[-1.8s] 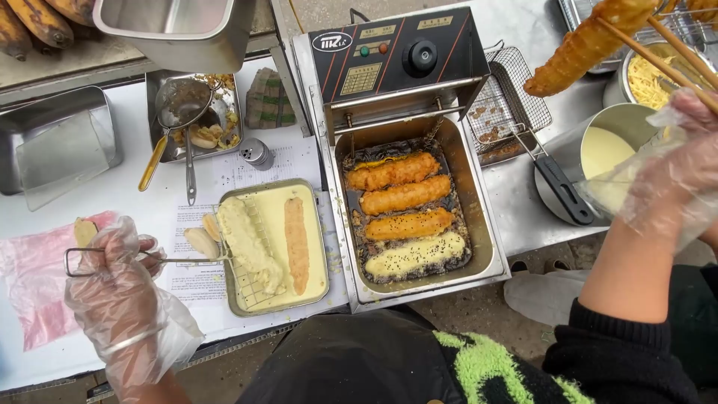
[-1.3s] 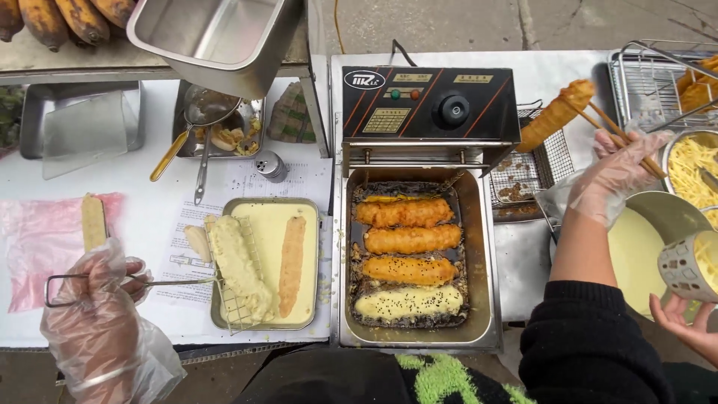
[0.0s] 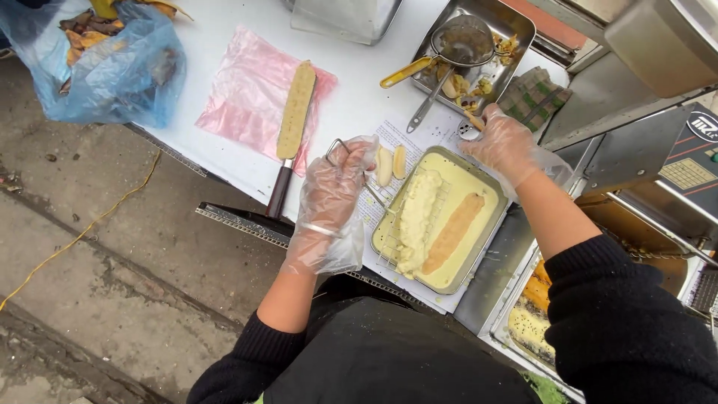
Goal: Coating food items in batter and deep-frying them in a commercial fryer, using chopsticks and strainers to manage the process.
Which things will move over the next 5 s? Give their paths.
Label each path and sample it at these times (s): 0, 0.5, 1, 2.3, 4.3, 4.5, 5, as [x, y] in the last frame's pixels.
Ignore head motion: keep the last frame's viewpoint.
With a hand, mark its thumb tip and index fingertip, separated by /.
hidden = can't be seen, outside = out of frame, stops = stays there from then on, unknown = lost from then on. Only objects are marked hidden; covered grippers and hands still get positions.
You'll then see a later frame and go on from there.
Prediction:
wire mesh dipping spatula: [377, 196] [382, 192] [392, 189] [403, 173] [576, 230] [593, 241] [547, 316]
pair of wooden chopsticks: [477, 120] [545, 174] [558, 187] outside [629, 401] [654, 396] outside
metal sesame shaker: [470, 131] [475, 157] [487, 158] [481, 134] stops
pale battered banana: [416, 220] [420, 219] [431, 218] [416, 200] [525, 255] [548, 274] [542, 304]
pale battered banana with sesame: [532, 333] [532, 333] [532, 333] [532, 333] [548, 331] [585, 328] [574, 322]
left hand: [369, 147]/[373, 147] [379, 138]/[383, 139] [390, 134]/[396, 135] [394, 112]/[391, 113] [677, 154]/[649, 150] [692, 185]/[684, 192] outside
right hand: [456, 150]/[485, 122] [472, 179]/[464, 157] [522, 182]/[500, 148] outside [605, 386]/[602, 375] [634, 376]/[629, 367] outside

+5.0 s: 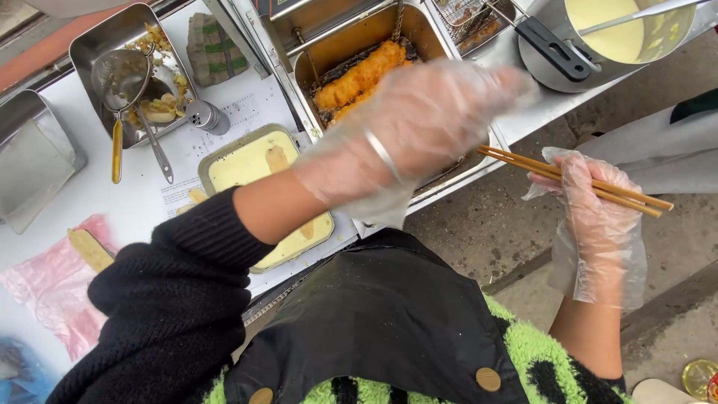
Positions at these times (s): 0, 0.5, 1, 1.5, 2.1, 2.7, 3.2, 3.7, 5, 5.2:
wire mesh dipping spatula: [388, 159] [440, 196] [385, 69] [169, 249] [178, 237] [193, 235] stops
pair of wooden chopsticks: [574, 181] [573, 208] [553, 190] [469, 161] [466, 117] [469, 132] [451, 133] [451, 100] [453, 117] [481, 99]
pale battered banana: [398, 144] [421, 164] [412, 166] stops
pale battered banana with sesame: [404, 139] [393, 146] [393, 146] [393, 146] [388, 137] [397, 141] stops
left hand: [501, 109]/[525, 103] [491, 278]/[504, 280] [365, 146]/[402, 127] [81, 271]/[78, 278] [107, 233]/[109, 229] [131, 239]/[94, 246] [133, 252]/[87, 286] [135, 272]/[88, 307] [149, 277]/[109, 302] [147, 288]/[106, 312]
right hand: [568, 158]/[561, 168] [580, 192]/[569, 196] [557, 180]/[546, 175] [474, 157]/[448, 160] [438, 113]/[434, 106] [447, 131]/[447, 122] [453, 139]/[434, 124] [422, 95]/[421, 95] [430, 116]/[445, 115] [449, 82]/[463, 93]

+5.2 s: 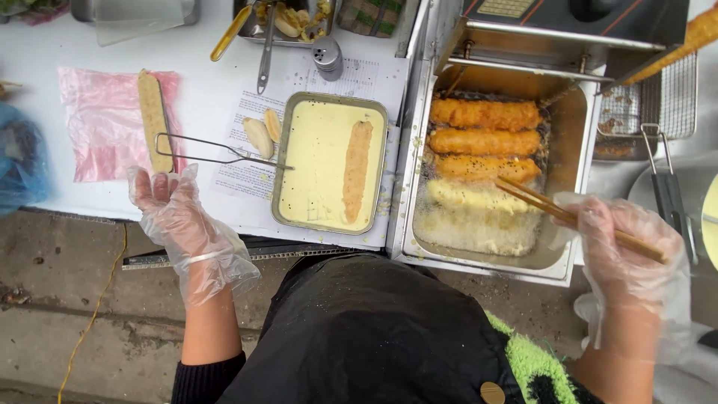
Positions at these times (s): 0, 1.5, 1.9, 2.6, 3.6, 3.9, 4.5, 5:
pair of wooden chopsticks: [581, 221] [316, 24] stops
yellow-handled mesh strainer: [240, 20] outside outside [312, 121] [520, 185] [507, 167] [511, 145] [506, 147]
small steel ladle: [267, 47] outside [311, 108] [583, 202] [584, 222] [574, 206] [490, 211] [480, 210]
left hand: [186, 177]/[139, 173] [231, 10]/outside outside [150, 101]/[212, 121] [441, 136]/[449, 145] [426, 122]/[440, 131] [442, 114]/[450, 102] [431, 108]/[447, 102]
right hand: [577, 196]/[579, 212] [297, 9]/[294, 6] [320, 147]/[328, 134] [624, 203]/[593, 197] [594, 242]/[578, 231] [598, 265]/[584, 251] [486, 244]/[498, 225] [500, 217]/[476, 201]

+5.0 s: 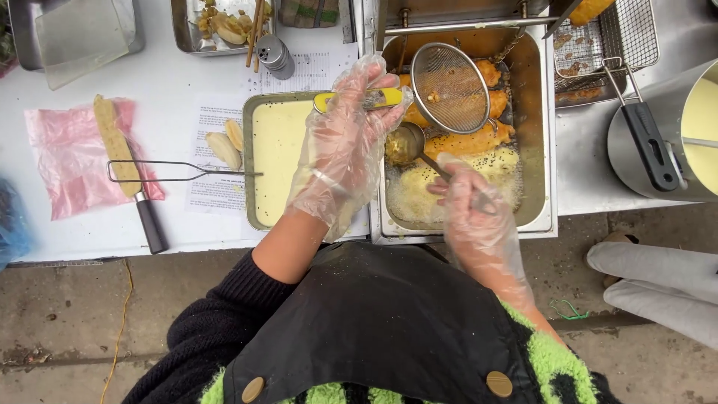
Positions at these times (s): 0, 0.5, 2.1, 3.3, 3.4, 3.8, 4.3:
yellow-handled mesh strainer: [431, 92] [416, 98] [413, 94] [421, 126] [422, 126] [427, 129] [423, 123]
small steel ladle: [440, 171] [510, 193] [430, 176] [584, 148] [576, 125] [558, 112] [543, 127]
left hand: [357, 72]/[379, 65] [366, 82]/[357, 86] [356, 80]/[358, 73] [358, 110]/[361, 102] [360, 110]/[363, 103] [363, 112]/[368, 101] [355, 106]/[359, 102]
right hand: [459, 173]/[438, 163] [581, 179]/[529, 191] [451, 182]/[441, 180] [652, 156]/[617, 161] [638, 119]/[596, 125] [617, 103]/[579, 112] [577, 123]/[558, 124]

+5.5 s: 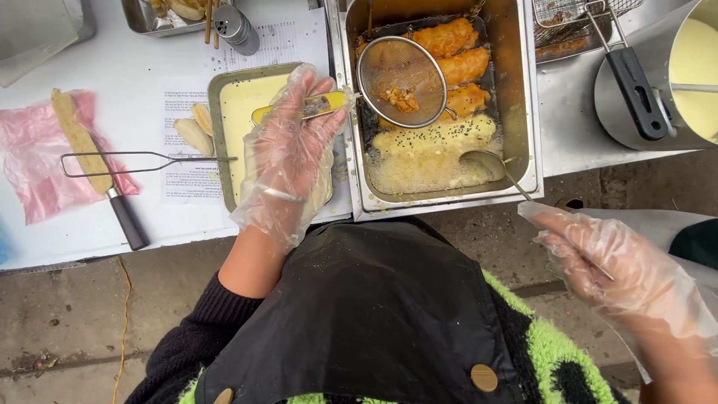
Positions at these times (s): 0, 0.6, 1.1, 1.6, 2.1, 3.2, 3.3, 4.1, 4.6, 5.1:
yellow-handled mesh strainer: [381, 89] [388, 93] [378, 87] [402, 97] [384, 90] [383, 92] [383, 89] [392, 136] [400, 161] [390, 141]
small steel ladle: [527, 198] [461, 187] [491, 181] [490, 132] [536, 192] [463, 191] [473, 188] [535, 99] [380, 72] [454, 48]
left hand: [304, 84]/[312, 73] [314, 87]/[320, 74] [292, 86]/[312, 78] [308, 92]/[312, 72] [286, 89]/[309, 79] [291, 94]/[306, 78] [295, 95]/[307, 77] [310, 126]/[331, 118] [334, 151]/[344, 141] [315, 141]/[327, 131]
right hand: [559, 241]/[531, 217] [497, 194]/[479, 191] [532, 168]/[518, 176] [516, 200]/[496, 165] [574, 226]/[546, 202] [495, 180]/[479, 192] [510, 176]/[492, 190] [604, 87]/[568, 101] [383, 29]/[375, 52] outside/[488, 22]

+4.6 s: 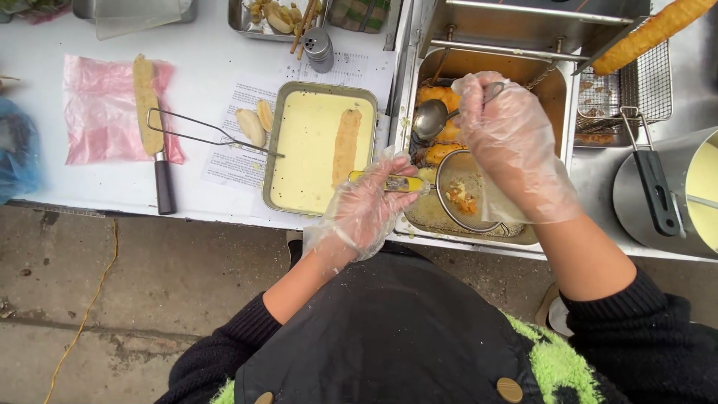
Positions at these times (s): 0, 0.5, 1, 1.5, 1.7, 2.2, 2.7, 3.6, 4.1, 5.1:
yellow-handled mesh strainer: [451, 190] [447, 171] [449, 152] [454, 163] [451, 160] [446, 151] [448, 138] [450, 136] [453, 126] [451, 129]
small steel ladle: [460, 110] [524, 108] [563, 132] [505, 68] [490, 77] [554, 88] [601, 149] [576, 143] [543, 158] [565, 196]
left hand: [396, 167]/[404, 161] [382, 153]/[392, 149] [380, 144]/[388, 140] [384, 148]/[398, 143] [379, 146]/[394, 140] [376, 141]/[388, 136] [376, 130]/[383, 125] [376, 124]/[384, 119] [387, 116]/[379, 106] [391, 115]/[387, 104]
right hand: [475, 77]/[458, 94] [583, 77]/[559, 94] [605, 142]/[592, 141] [547, 20]/[526, 45] [532, 32]/[514, 51] [624, 60]/[594, 81] [704, 158]/[665, 160] [625, 144]/[601, 151] [553, 206]/[555, 184] [595, 220]/[581, 219]

